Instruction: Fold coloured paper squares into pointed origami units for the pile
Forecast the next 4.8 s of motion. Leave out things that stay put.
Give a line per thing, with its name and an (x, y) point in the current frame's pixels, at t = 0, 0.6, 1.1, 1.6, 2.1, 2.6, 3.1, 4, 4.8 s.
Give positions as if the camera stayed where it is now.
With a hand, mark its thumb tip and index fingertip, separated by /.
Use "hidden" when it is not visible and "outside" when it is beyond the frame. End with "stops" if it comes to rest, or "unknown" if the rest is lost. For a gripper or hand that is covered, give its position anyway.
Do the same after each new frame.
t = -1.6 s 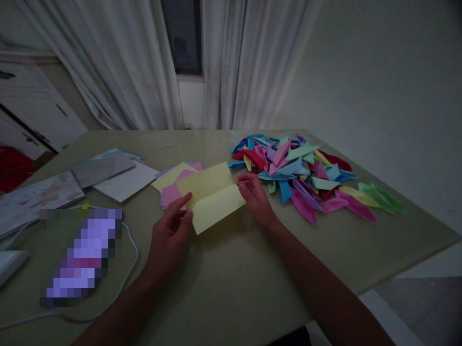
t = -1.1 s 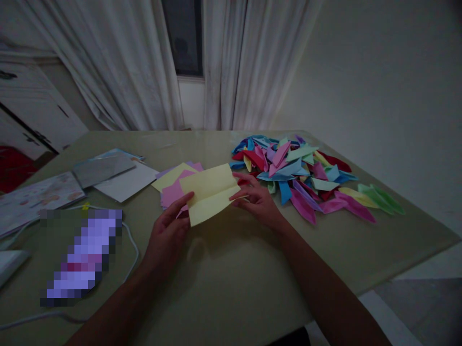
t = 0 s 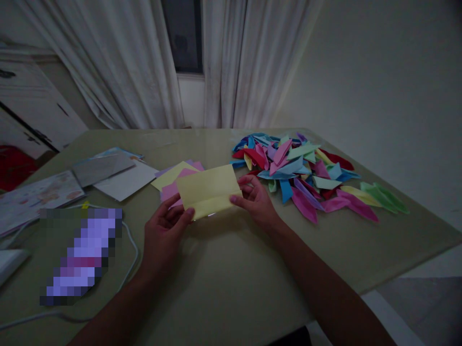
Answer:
yellow paper square: (210, 193) (209, 193) (209, 195) (211, 197) (211, 202) (212, 201) (211, 202) (183, 221) (218, 223)
left hand: (196, 207)/(183, 193) (194, 208)/(185, 199) (196, 207)/(192, 205) (203, 213)/(201, 213) (206, 217)/(201, 230) (209, 222)/(205, 229) (209, 220)/(204, 234) (213, 223)/(206, 255) (183, 200)/(197, 210)
right hand: (229, 199)/(240, 184) (232, 192)/(239, 180) (232, 190)/(240, 181) (234, 190)/(239, 180) (234, 191)/(237, 181) (207, 218)/(202, 212) (256, 171)/(240, 186) (211, 210)/(212, 218) (237, 200)/(234, 200)

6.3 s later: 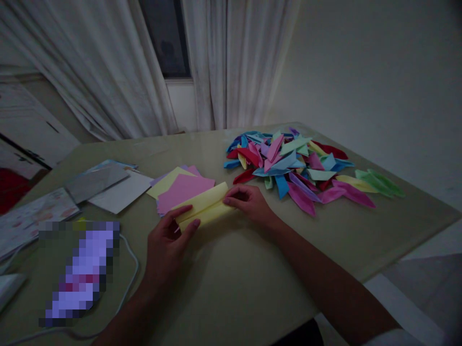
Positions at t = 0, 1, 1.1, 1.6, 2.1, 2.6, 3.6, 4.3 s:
yellow paper square: (204, 207) (208, 206) (207, 207) (210, 207) (214, 235) (208, 251) (208, 259) (211, 265)
left hand: (200, 220)/(191, 208) (199, 215)/(196, 212) (198, 215)/(196, 216) (203, 217)/(199, 217) (216, 238)/(219, 232) (215, 232)/(212, 225) (205, 223)/(201, 223) (207, 225)/(205, 227)
right hand: (221, 202)/(227, 199) (223, 196)/(228, 185) (223, 195)/(227, 188) (224, 193)/(227, 190) (217, 206)/(221, 193) (205, 228)/(211, 220) (202, 241)/(213, 232) (203, 233)/(213, 239)

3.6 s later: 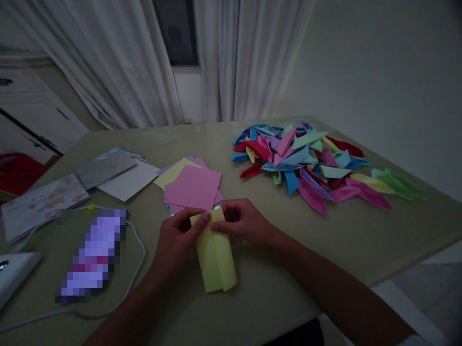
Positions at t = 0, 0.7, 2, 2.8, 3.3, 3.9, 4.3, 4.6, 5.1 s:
yellow paper square: (214, 251) (218, 257) (214, 202) (223, 214) (226, 215) (202, 220) (206, 219) (238, 180) (225, 198)
left hand: (212, 215)/(208, 215) (214, 218)/(212, 219) (196, 205)/(197, 200) (223, 224)/(225, 229) (225, 225)/(227, 239) (220, 230)/(216, 199) unknown
right hand: (209, 233)/(220, 224) (210, 225)/(220, 231) (236, 188)/(233, 187) (215, 223)/(205, 209) (234, 186)/(225, 206) (220, 206)/(218, 210) (222, 206)/(224, 218) (244, 178)/(246, 184) (235, 188)/(235, 188)

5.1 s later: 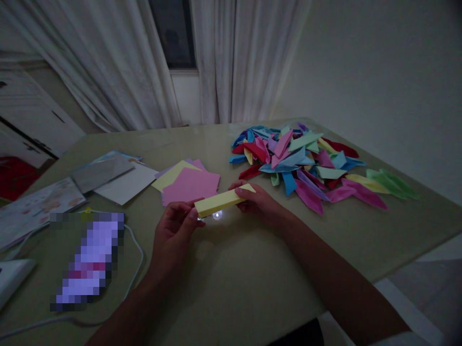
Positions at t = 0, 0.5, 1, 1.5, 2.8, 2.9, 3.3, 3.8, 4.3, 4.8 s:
yellow paper square: (223, 200) (225, 202) (225, 198) (228, 206) stops
left hand: (198, 209)/(191, 211) (202, 211)/(198, 207) (210, 218)/(205, 205) (206, 227)/(214, 229) (226, 235)/(225, 236) (225, 234)/(224, 235) (223, 234)/(225, 235) (225, 234)/(226, 233) (226, 235)/(233, 231) (226, 236)/(233, 233)
right hand: (233, 191)/(233, 190) (231, 191)/(240, 194) (236, 183)/(236, 195) (236, 189)/(238, 196) (234, 235)/(237, 233) (234, 234)/(239, 232) (234, 234)/(240, 231) stops

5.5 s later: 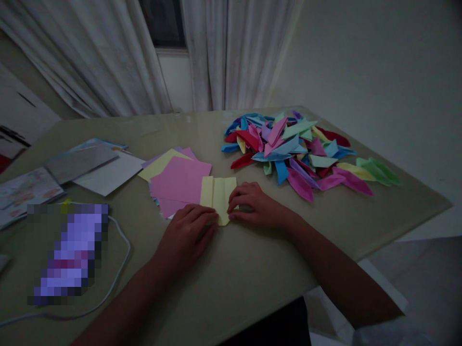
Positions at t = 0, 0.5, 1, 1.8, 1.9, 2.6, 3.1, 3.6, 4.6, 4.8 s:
yellow paper square: (218, 199) (216, 198) (212, 204) (210, 204) stops
left hand: (213, 225)/(220, 217) (196, 224)/(212, 211) (216, 232)/(220, 230) (217, 233)/(220, 231) (217, 233)/(221, 230) (216, 245)/(222, 242) (217, 246)/(225, 238) (216, 246)/(223, 240) (221, 253)/(230, 231) (214, 243)/(221, 235)
right hand: (229, 219)/(228, 216) (230, 208)/(235, 204) (231, 205)/(230, 206) (231, 226)/(224, 225) (231, 228)/(224, 224) (238, 231)/(227, 236) (238, 231)/(227, 237) (237, 234)/(228, 238) (244, 225)/(230, 227) (244, 222)/(233, 224)

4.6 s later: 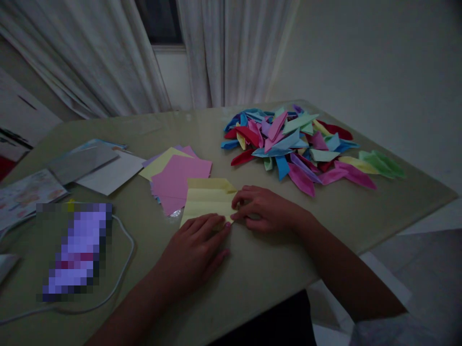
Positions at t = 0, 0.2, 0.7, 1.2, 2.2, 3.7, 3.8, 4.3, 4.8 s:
yellow paper square: (208, 204) (210, 203) (215, 195) (215, 201) (215, 201) (213, 199) (213, 199) (216, 199) (220, 197)
left hand: (224, 248)/(232, 227) (216, 239)/(223, 231) (206, 225)/(215, 216) (215, 233)/(228, 227) (206, 234)/(228, 227) (208, 234)/(229, 225) (208, 233)/(228, 225) (209, 232)/(228, 225) (207, 227)/(217, 214)
right hand: (245, 221)/(232, 223) (246, 218)/(235, 220) (240, 200)/(241, 197) (240, 210)/(236, 207) (237, 222)/(232, 221) (230, 217)/(234, 214) (230, 216)/(234, 213) (238, 213)/(238, 207) (238, 211)/(239, 207)

